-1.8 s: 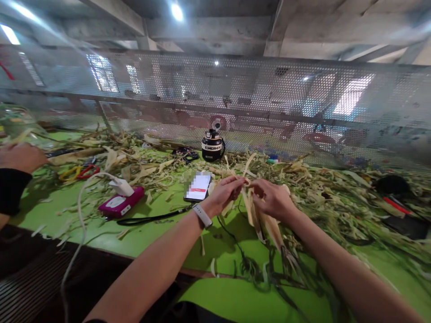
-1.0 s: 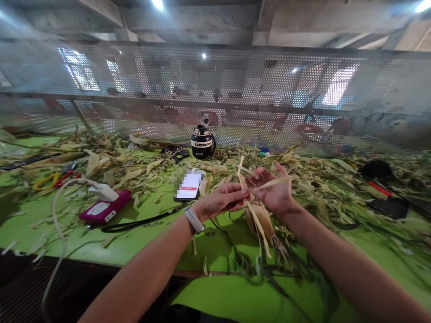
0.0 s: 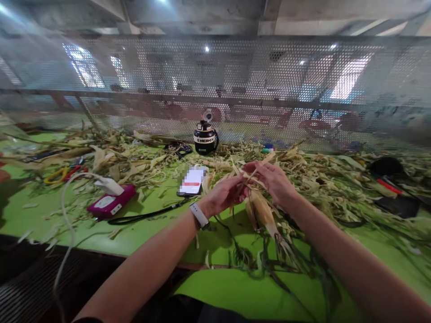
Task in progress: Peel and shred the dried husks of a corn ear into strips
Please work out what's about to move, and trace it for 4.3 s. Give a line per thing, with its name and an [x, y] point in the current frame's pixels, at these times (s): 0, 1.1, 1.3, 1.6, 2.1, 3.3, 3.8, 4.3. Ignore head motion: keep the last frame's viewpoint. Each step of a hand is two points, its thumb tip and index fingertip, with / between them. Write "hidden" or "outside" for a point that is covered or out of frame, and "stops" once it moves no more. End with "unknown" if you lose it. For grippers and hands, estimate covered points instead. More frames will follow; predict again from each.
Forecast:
dried corn husk strips: [246, 179] [233, 173] [235, 172] [234, 171] [232, 171] [233, 176] stops
left hand: [244, 175]/[249, 184] [236, 167]/[238, 167] [238, 170]/[241, 169] [237, 168]/[239, 168] [235, 166]/[236, 169] [236, 171]/[234, 173] [223, 162]/[228, 164] [232, 165]/[234, 167]
right hand: [256, 164]/[249, 168] [235, 182]/[239, 193] [232, 186]/[236, 193] [232, 187]/[238, 195] [249, 170]/[249, 173] [240, 179]/[243, 187] [233, 197]/[244, 209] [240, 196]/[228, 192]

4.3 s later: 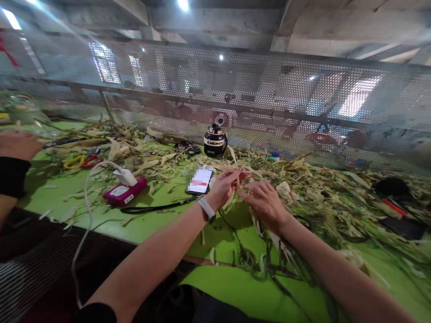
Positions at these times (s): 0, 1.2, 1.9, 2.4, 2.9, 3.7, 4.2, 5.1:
dried corn husk strips: [239, 178] [245, 176] [253, 182] [256, 180] [244, 180] [252, 181] [245, 178] [248, 181]
left hand: [242, 169]/[243, 171] [247, 178]/[242, 173] [248, 188]/[250, 187] [258, 186]/[252, 181] [243, 175]/[238, 171] [256, 186]/[252, 181] [245, 177]/[241, 176] [252, 184]/[246, 178]
right hand: [246, 199]/[235, 194] [252, 180]/[255, 175] [258, 175]/[261, 182] [260, 173]/[265, 182] [246, 188]/[247, 190] [255, 180]/[256, 181] [253, 180]/[261, 166] [250, 182]/[252, 184]

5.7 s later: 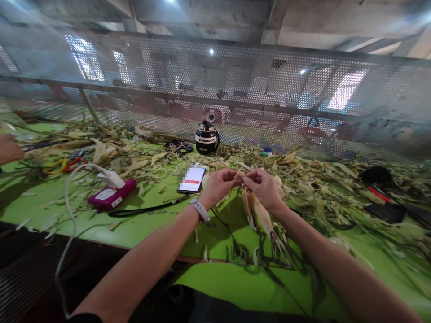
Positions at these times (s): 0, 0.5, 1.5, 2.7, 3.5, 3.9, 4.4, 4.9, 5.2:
dried corn husk strips: [240, 177] [241, 177] [248, 185] [247, 180] [238, 171] [233, 169] [238, 172] [240, 177] [242, 179]
left hand: [246, 182]/[240, 178] [245, 183]/[241, 179] [250, 198]/[252, 202] [250, 186]/[249, 188] [241, 171]/[245, 168] [236, 166]/[238, 166] [242, 173]/[239, 178] [251, 183]/[247, 193] [257, 192]/[246, 202]
right hand: [242, 178]/[246, 180] [241, 177]/[248, 175] [248, 169]/[251, 178] [250, 169]/[250, 173] [234, 184]/[237, 189] [244, 174]/[243, 185] [250, 172]/[252, 183] [241, 180]/[238, 175] [241, 177]/[238, 181]

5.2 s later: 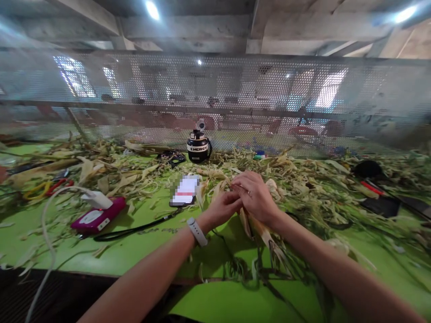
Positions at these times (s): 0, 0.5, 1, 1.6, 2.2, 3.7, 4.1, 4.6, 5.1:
dried corn husk strips: [234, 187] [238, 184] [236, 182] [242, 185] [237, 182] [241, 186] [234, 182] [226, 181] [237, 184]
left hand: [250, 199]/[241, 210] [239, 186]/[244, 193] [237, 183]/[236, 191] [242, 190]/[245, 197] [238, 185]/[238, 189] [238, 197]/[239, 186] [235, 185]/[233, 183] [230, 180]/[229, 181] [237, 190]/[235, 184]
right hand: [233, 185]/[231, 189] [243, 179]/[254, 190] [241, 180]/[249, 187] [244, 176]/[249, 182] [252, 169]/[252, 163] [244, 181]/[246, 187] [248, 174]/[247, 178] [234, 201]/[225, 198] [244, 186]/[242, 189]

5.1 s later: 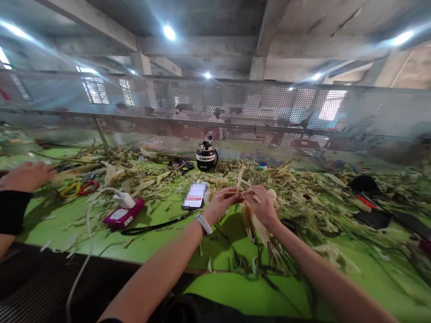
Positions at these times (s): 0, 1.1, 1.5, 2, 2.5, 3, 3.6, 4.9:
dried corn husk strips: [240, 191] [239, 195] [237, 194] [239, 198] [243, 194] [239, 195] [237, 196] [246, 198]
left hand: [241, 196]/[239, 192] [238, 194]/[236, 194] [238, 197]/[235, 195] [241, 207]/[244, 204] [246, 201]/[242, 195] [241, 198]/[234, 194] [237, 198]/[232, 193] [249, 205]/[244, 198]
right hand: [247, 193]/[245, 196] [245, 206]/[242, 200] [242, 206]/[239, 206] [243, 202]/[243, 205] [247, 198]/[248, 200] [243, 200]/[248, 189] [243, 204]/[242, 206] [249, 196]/[250, 198]

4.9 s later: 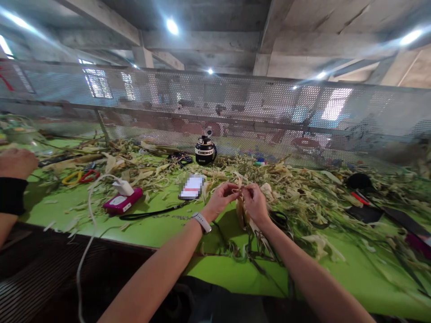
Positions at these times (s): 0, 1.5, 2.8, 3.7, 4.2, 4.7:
dried corn husk strips: [240, 189] [238, 190] [235, 190] [236, 190] [242, 192] [244, 197]
left hand: [242, 195]/[238, 190] [236, 195]/[239, 194] [237, 193]/[230, 189] [237, 198]/[237, 194] [243, 200]/[245, 199] [248, 201]/[248, 211]
right hand: [243, 188]/[244, 190] [242, 188]/[242, 191] [237, 195]/[239, 185] [239, 191]/[240, 190] stops

